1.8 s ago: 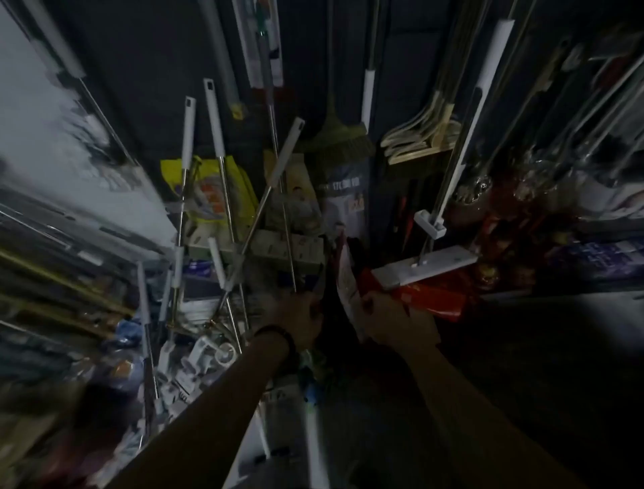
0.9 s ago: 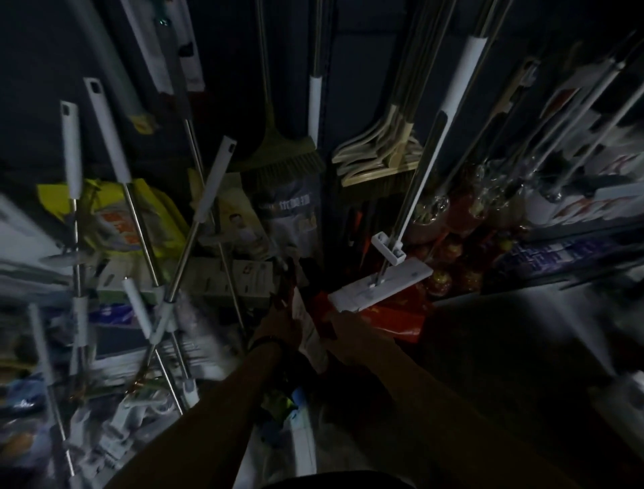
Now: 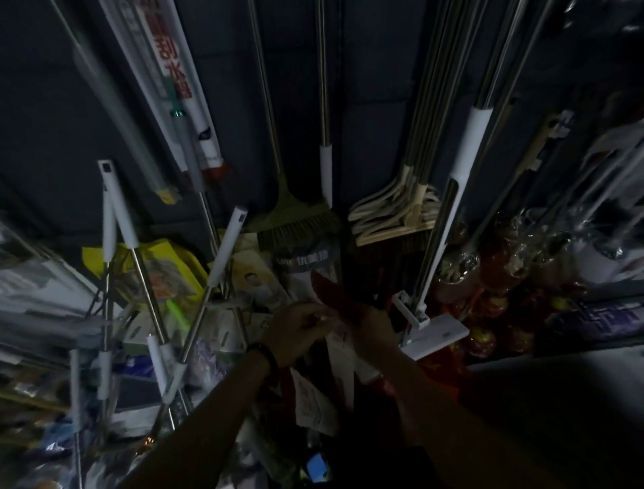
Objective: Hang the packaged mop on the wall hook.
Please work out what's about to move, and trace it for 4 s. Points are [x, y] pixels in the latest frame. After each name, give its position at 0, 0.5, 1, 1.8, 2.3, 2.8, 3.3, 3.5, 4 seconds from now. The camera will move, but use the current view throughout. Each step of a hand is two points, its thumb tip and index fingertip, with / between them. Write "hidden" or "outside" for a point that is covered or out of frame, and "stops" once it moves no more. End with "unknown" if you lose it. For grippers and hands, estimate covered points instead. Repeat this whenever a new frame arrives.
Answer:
long white and red packaged squeegee mop: [340, 348] [317, 302] [264, 166] outside outside outside outside outside outside
left hand: [337, 320]/[338, 317] [291, 199]/[298, 186] outside unknown
right hand: [344, 316]/[341, 308] [314, 206]/[316, 213] outside unknown

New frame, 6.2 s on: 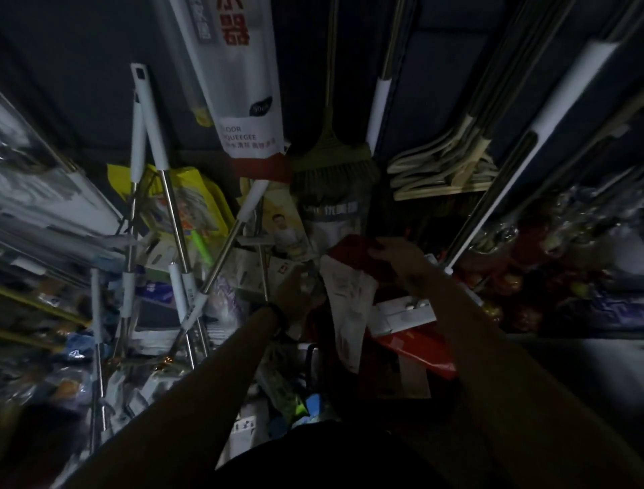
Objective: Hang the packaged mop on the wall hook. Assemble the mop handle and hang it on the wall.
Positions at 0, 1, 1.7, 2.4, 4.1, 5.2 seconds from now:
long white and red packaged squeegee mop: [350, 302] [322, 192] outside hidden outside outside
steel-handled sponge mop with white boxed head: [201, 297] hidden hidden hidden hidden [197, 262]
left hand: [322, 293]/[310, 267] [327, 45]/[327, 30] unknown
right hand: [368, 252]/[365, 247] outside/[376, 7] unknown

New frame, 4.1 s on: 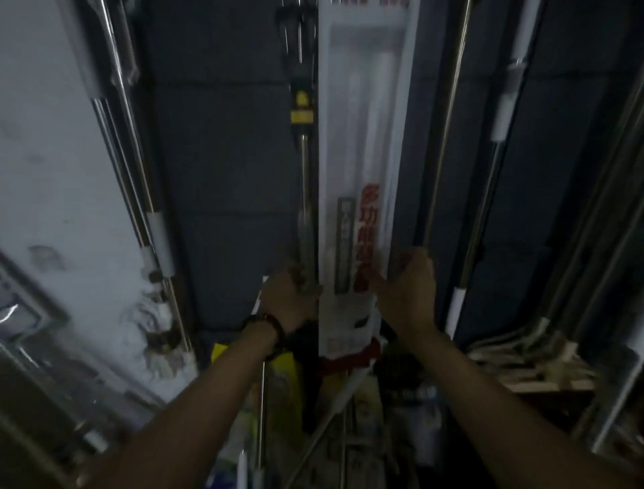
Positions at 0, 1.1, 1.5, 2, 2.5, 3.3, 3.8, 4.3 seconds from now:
long white and red packaged squeegee mop: [360, 171] [350, 269] stops
steel-handled sponge mop with white boxed head: hidden [304, 476] [308, 474] outside outside outside outside outside
left hand: [319, 285]/[311, 277] outside [327, 488]/[320, 479] [334, 487]/[314, 453] outside outside outside outside
right hand: [364, 263]/[391, 263] [352, 372]/[358, 375] [341, 385]/[346, 382] [329, 414]/[337, 429] outside outside outside outside

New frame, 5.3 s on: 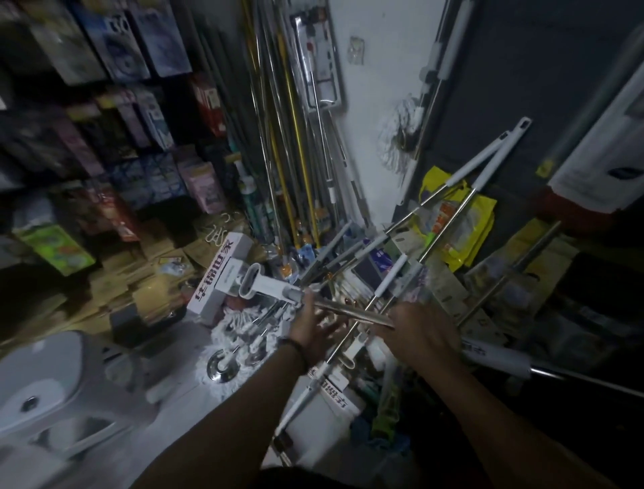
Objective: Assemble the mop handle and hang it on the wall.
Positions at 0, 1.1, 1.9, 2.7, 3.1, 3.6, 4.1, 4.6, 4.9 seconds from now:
steel-handled sponge mop with white boxed head: [387, 323] [312, 230] [401, 86] outside outside outside outside outside outside
left hand: [308, 287]/[335, 302] [283, 177]/[289, 177] [404, 18]/outside outside outside outside outside outside outside
right hand: [370, 321]/[396, 324] [287, 187]/[302, 198] [400, 0]/[405, 7] outside outside outside outside outside outside

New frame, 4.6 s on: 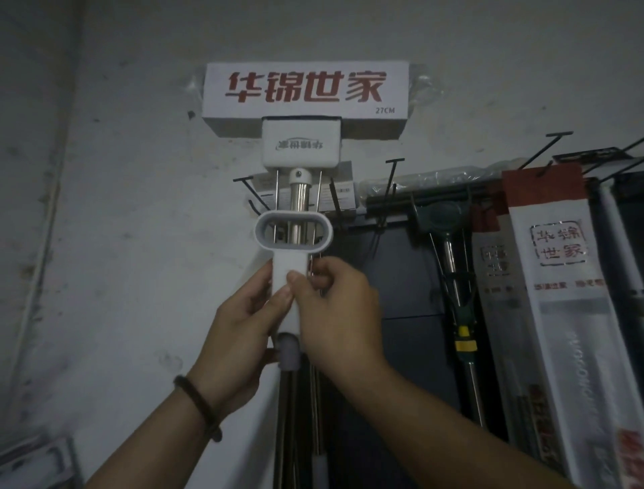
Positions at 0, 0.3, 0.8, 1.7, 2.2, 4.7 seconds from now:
steel-handled sponge mop with white boxed head: [288, 348] [296, 319] [303, 320] [319, 337] [318, 331] outside
left hand: [289, 284]/[298, 257] [295, 261]/[301, 240] [295, 266]/[303, 252] [314, 316]/[315, 304] [307, 302]/[308, 293] unknown
right hand: [295, 271]/[299, 272] [298, 247]/[298, 258] [296, 256]/[300, 267] [309, 315]/[318, 300] [315, 295]/[317, 296] outside

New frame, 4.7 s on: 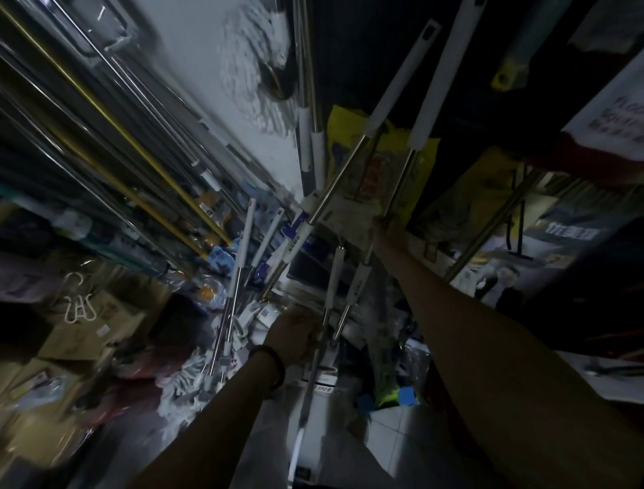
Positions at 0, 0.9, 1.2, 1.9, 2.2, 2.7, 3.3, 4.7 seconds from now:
steel-handled sponge mop with white boxed head: [367, 262] [346, 290] [339, 288] [477, 390] outside outside outside outside
thin steel mop with white grip: [317, 358] [306, 355] [306, 354] [308, 342] [308, 342] [308, 342] [308, 342] hidden
left hand: [309, 327]/[321, 328] [294, 327]/[301, 327] [296, 323]/[302, 324] [350, 390]/[356, 443] [442, 446]/[457, 461] unknown
right hand: [375, 217]/[382, 221] [334, 270]/[356, 259] [328, 261]/[359, 254] [482, 362]/[506, 377] outside outside outside outside

